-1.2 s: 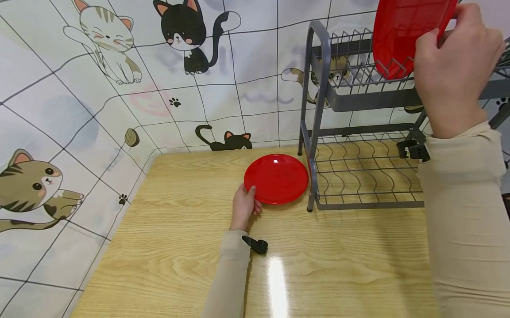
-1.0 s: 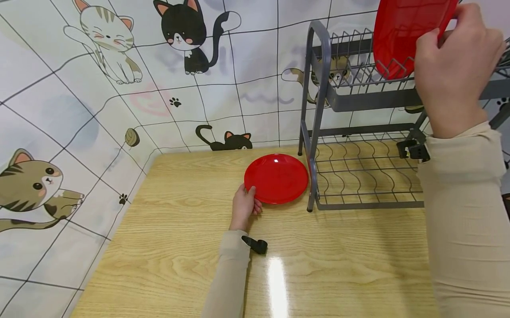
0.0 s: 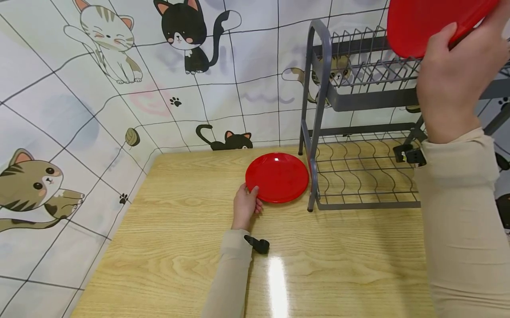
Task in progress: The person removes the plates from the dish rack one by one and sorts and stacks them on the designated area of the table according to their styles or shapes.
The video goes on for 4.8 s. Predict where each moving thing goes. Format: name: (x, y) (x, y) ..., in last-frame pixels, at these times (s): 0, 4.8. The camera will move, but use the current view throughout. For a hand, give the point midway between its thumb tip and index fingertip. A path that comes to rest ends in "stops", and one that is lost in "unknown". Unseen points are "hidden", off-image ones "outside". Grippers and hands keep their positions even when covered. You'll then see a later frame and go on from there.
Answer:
red plate: (434, 12) (379, 96)
left hand: (258, 184) (270, 165)
right hand: outside (396, 143)

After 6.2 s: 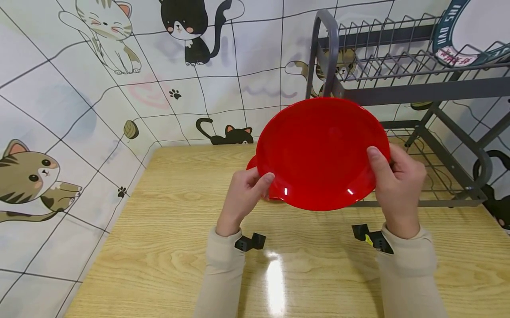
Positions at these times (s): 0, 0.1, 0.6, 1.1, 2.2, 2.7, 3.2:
red plate: (323, 154) (321, 158) (318, 163) (315, 162) (297, 154) (275, 142) (269, 141)
left hand: (275, 182) (276, 183) (277, 187) (276, 183) (262, 168) (248, 160) (246, 159)
right hand: (373, 146) (372, 147) (367, 148) (363, 149) (373, 143) (410, 133) (443, 129)

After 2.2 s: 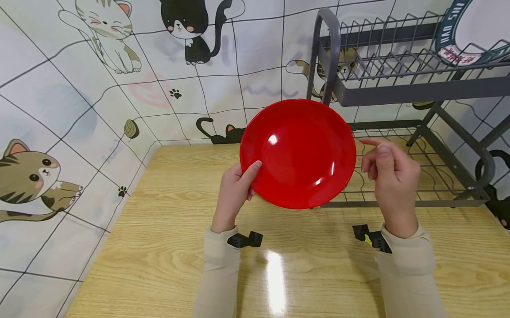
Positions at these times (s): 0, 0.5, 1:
red plate: (298, 154) (276, 142) (270, 141)
left hand: (263, 168) (248, 160) (246, 159)
right hand: (375, 143) (412, 133) (446, 129)

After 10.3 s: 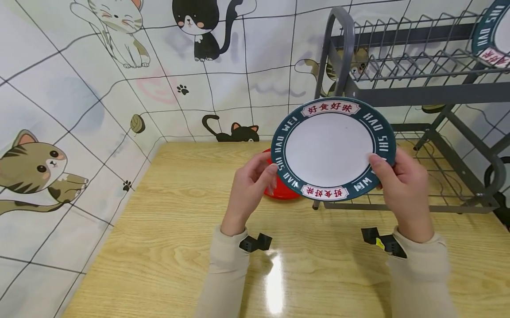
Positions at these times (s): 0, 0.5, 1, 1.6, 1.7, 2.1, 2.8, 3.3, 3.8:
white plate with teal lettered rim: (331, 149) (326, 157) (321, 159) (316, 169) (315, 168) (313, 168) (309, 168) (287, 163) (265, 160)
left hand: (280, 162) (284, 171) (284, 171) (283, 181) (283, 182) (281, 180) (276, 178) (259, 173) (243, 170)
right hand: (374, 154) (368, 155) (362, 154) (355, 157) (355, 157) (353, 155) (357, 154) (390, 147) (463, 136)

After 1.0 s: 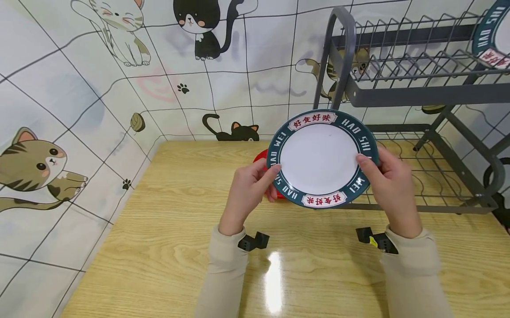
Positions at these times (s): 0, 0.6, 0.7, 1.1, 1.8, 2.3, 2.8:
white plate with teal lettered rim: (321, 159) (316, 168) (316, 168) (314, 168) (309, 168) (287, 163) (266, 159)
left hand: (284, 171) (283, 180) (283, 181) (281, 180) (277, 177) (259, 173) (243, 169)
right hand: (362, 154) (355, 157) (355, 157) (353, 155) (358, 154) (391, 147) (464, 136)

